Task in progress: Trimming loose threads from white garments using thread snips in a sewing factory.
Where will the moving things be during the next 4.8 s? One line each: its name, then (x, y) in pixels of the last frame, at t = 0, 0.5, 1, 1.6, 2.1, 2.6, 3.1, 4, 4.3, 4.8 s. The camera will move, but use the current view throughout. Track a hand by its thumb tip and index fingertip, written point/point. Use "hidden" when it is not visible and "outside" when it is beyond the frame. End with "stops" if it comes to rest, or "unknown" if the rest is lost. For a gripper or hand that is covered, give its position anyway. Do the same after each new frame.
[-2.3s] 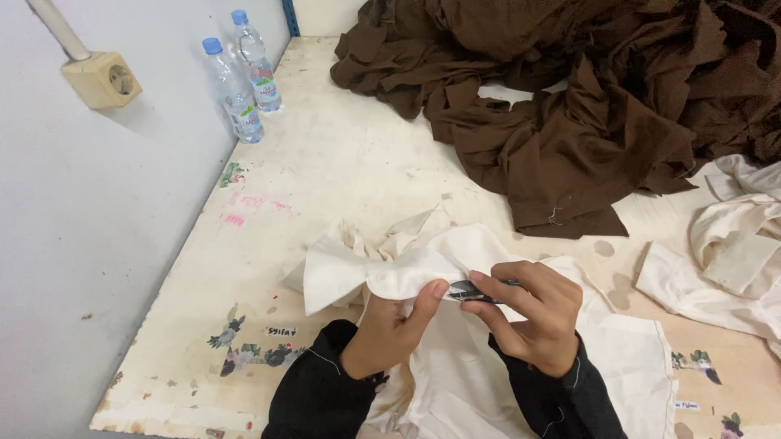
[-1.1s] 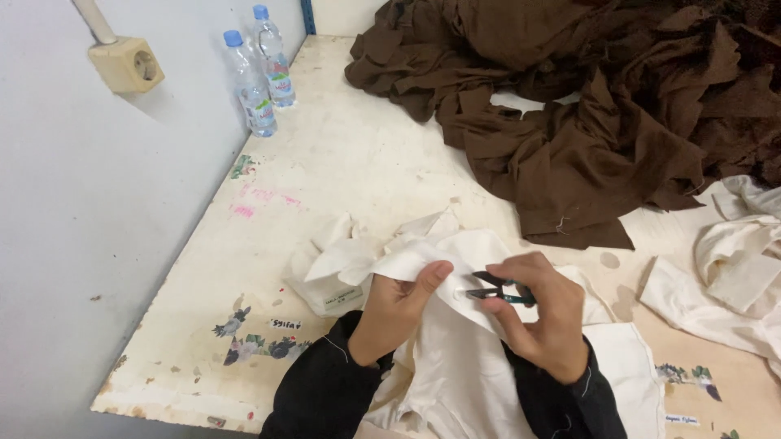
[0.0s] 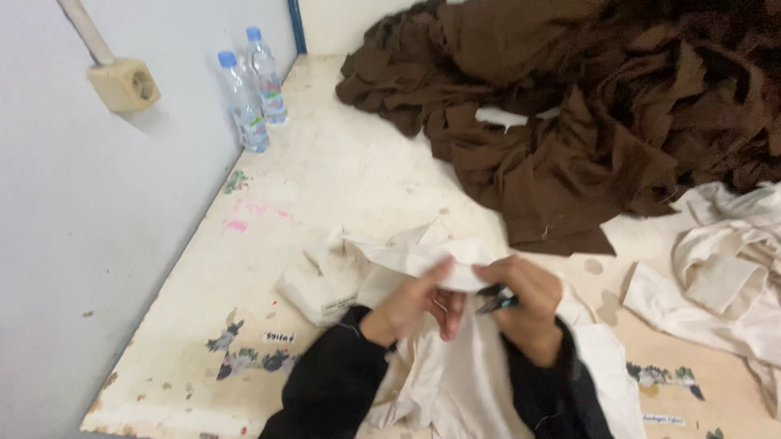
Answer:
thread snips: (495, 298) (473, 326) (475, 286) (483, 303) (483, 423) outside outside outside outside outside
white buttoned shirt: (439, 317) (423, 300) (439, 306) (438, 302) (428, 332) (421, 358) (428, 369) (423, 356) (419, 351) (416, 348)
left hand: (449, 257)/(460, 310) (408, 246)/(423, 248) (426, 268)/(433, 279) (403, 267)/(412, 254) (420, 374)/(410, 329) (406, 431)/(402, 392) outside/(397, 409) (421, 438)/(420, 426) (428, 436)/(427, 422) (425, 433)/(422, 412)
right hand: (469, 276)/(476, 275) (472, 302)/(470, 309) (467, 292)/(474, 278) (470, 286)/(461, 279) (444, 430)/(451, 421) outside/(455, 431) (457, 430)/(474, 407) outside outside outside/(474, 419)

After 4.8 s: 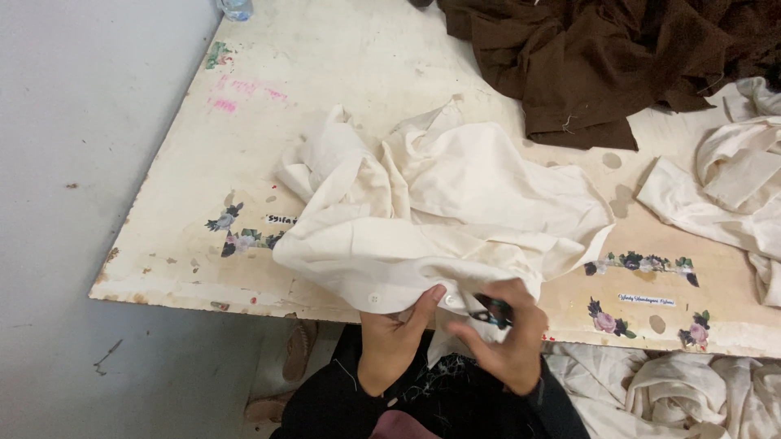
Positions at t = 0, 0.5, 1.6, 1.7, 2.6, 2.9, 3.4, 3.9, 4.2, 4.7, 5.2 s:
thread snips: (493, 312) (508, 312) (496, 316) (528, 317) (561, 286) (566, 237) (555, 213) (508, 256) (562, 229) (569, 212) (426, 267)
white buttoned shirt: (433, 213) (433, 212) (438, 213) (437, 213) (431, 248) (420, 242) (410, 197) (385, 181) (391, 176) (382, 179) (397, 185)
left hand: (440, 292)/(437, 274) (460, 273)/(467, 258) (430, 270)/(438, 253) (423, 267)/(441, 268) (383, 407)/(403, 387) (255, 318)/(246, 319) (305, 159)/(283, 149) (368, 287)/(367, 264) (308, 284)/(317, 247) (254, 234)/(269, 241) (386, 267)/(377, 266)
right hand: (449, 325)/(487, 284) (489, 281)/(499, 280) (485, 318)/(502, 302) (498, 328)/(530, 298) (539, 259)/(544, 248) (549, 229)/(553, 208) (540, 213)/(541, 197) (497, 261)/(487, 244) (537, 216)/(535, 220) (559, 208)/(563, 203) (380, 288)/(374, 237)

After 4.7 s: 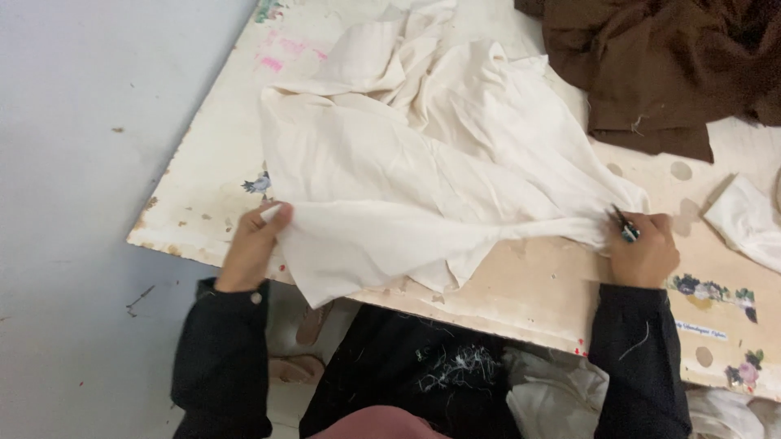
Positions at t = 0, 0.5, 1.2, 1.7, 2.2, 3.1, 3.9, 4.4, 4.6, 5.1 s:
thread snips: (625, 226) (471, 269) (476, 272) (586, 282) (549, 259) (545, 280) (605, 251) (599, 205) (602, 282) (571, 309)
white buttoned shirt: (427, 165) (454, 177) (447, 173) (448, 172) (432, 172) (418, 174) (415, 176) (414, 175) (420, 184) (436, 185)
left hand: (291, 206)/(305, 215) (430, 265)/(420, 262) (254, 197)/(273, 204) (250, 157)/(213, 152) (414, 297)/(421, 318) (467, 280)/(466, 247) (280, 233)/(262, 260) (358, 248)/(346, 270) (415, 257)/(397, 278) (457, 278)/(449, 288)
right hand: (614, 219)/(620, 215) (419, 285)/(419, 229) (461, 281)/(462, 236) (534, 277)/(527, 287) (544, 232)/(539, 226) (497, 282)/(497, 276) (562, 245)/(560, 244) (589, 214)/(593, 191) (566, 261)/(562, 241) (528, 289)/(519, 294)

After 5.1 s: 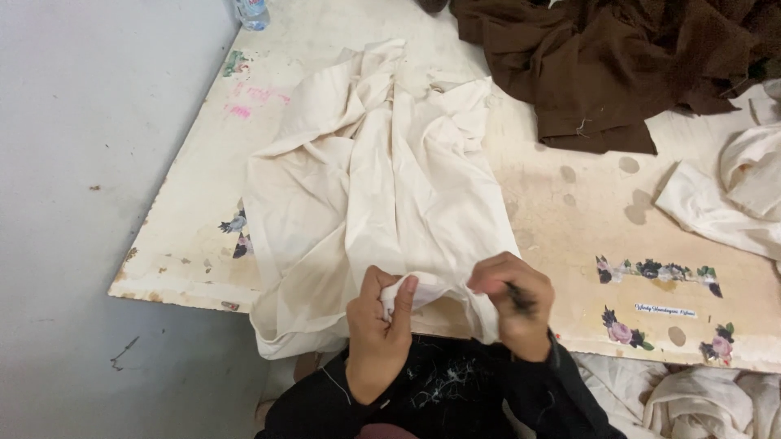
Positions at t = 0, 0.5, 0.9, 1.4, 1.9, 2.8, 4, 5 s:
thread snips: (520, 299) (486, 292) (545, 250) (662, 323) (594, 278) (658, 177) (694, 152) (649, 156)
white buttoned shirt: (384, 201) (377, 201) (374, 216) (394, 214) (402, 224) (429, 183) (427, 158) (421, 151)
left hand: (413, 283)/(410, 294) (362, 293)/(350, 305) (397, 359)/(365, 367) (388, 297)/(368, 286) (365, 259)/(359, 268) (513, 122)/(501, 143) (499, 105)/(487, 121) (566, 152)/(549, 147)
right hand: (479, 285)/(473, 291) (478, 279)/(467, 259) (541, 234)/(538, 216) (612, 314)/(618, 309) (563, 270)/(560, 272) (612, 172)/(618, 151) (656, 138)/(650, 148) (611, 144)/(605, 145)

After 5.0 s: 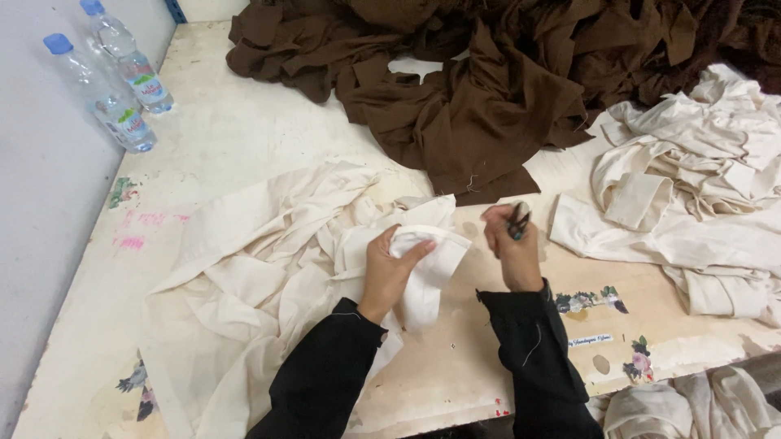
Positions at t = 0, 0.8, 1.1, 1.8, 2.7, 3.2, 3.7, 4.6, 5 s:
thread snips: (517, 223) (534, 232) (470, 241) (453, 247) (465, 223) (462, 263) (439, 285) (415, 308) (580, 235)
white buttoned shirt: (305, 274) (296, 274) (283, 280) (280, 278) (262, 277) (273, 279) (337, 331) (333, 342) (354, 390)
left hand: (441, 243)/(426, 240) (422, 238)/(388, 219) (411, 246)/(380, 230) (404, 243)/(408, 253) (386, 256)/(392, 256) (394, 284)/(410, 278) outside (214, 343)/(190, 343) (66, 324)/(79, 303)
right hand: (484, 217)/(480, 218) (501, 215)/(494, 232) (428, 240)/(428, 240) (420, 218)/(418, 224) (450, 218)/(449, 205) (442, 253)/(430, 247) (605, 265)/(595, 258) (403, 309)/(405, 298) (581, 223)/(587, 220)

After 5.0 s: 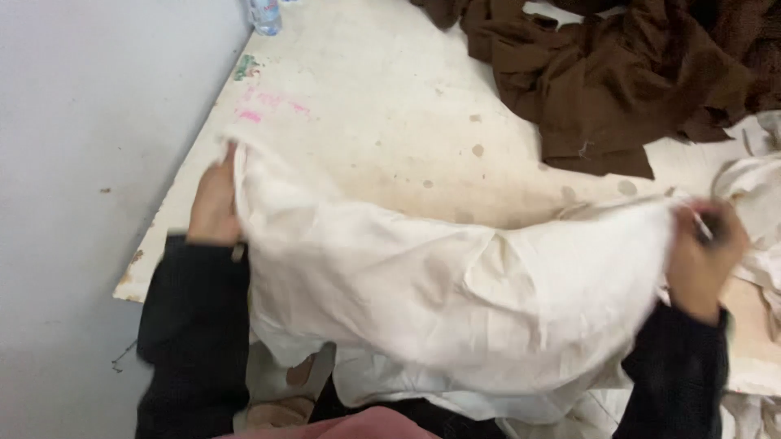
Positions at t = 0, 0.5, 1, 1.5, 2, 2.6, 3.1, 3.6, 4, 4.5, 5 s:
thread snips: (707, 226) (742, 321) (512, 286) (613, 282) (460, 321) hidden hidden (437, 192) (417, 169) (400, 166) (311, 163)
white buttoned shirt: (445, 293) (452, 219) (451, 261) (441, 262) (464, 279) (760, 386) hidden hidden hidden hidden hidden
bunch of white garments: (753, 189) (753, 189) (753, 189) (753, 189) (753, 189) (753, 189) (753, 189) outside (775, 200) (694, 200) (654, 173)
left hand: (237, 155)/(244, 143) (180, 129)/(186, 120) (420, 289)/(426, 255) (285, 253)/(256, 226) (425, 320)/(430, 288) (400, 254)/(410, 242) (469, 259)/(472, 231) (452, 195)/(449, 205) (431, 172)/(432, 180) (416, 168)/(412, 167) (330, 160)/(321, 161)
right hand: (712, 214)/(723, 212) (723, 294)/(718, 294) (517, 286)/(497, 261) (606, 267)/(617, 249) (450, 328)/(469, 272) (766, 427)/(765, 416) (575, 322)/(597, 282) (678, 184)/(697, 211) (679, 230)/(683, 231) (462, 193)/(473, 186) (420, 260)/(409, 223)

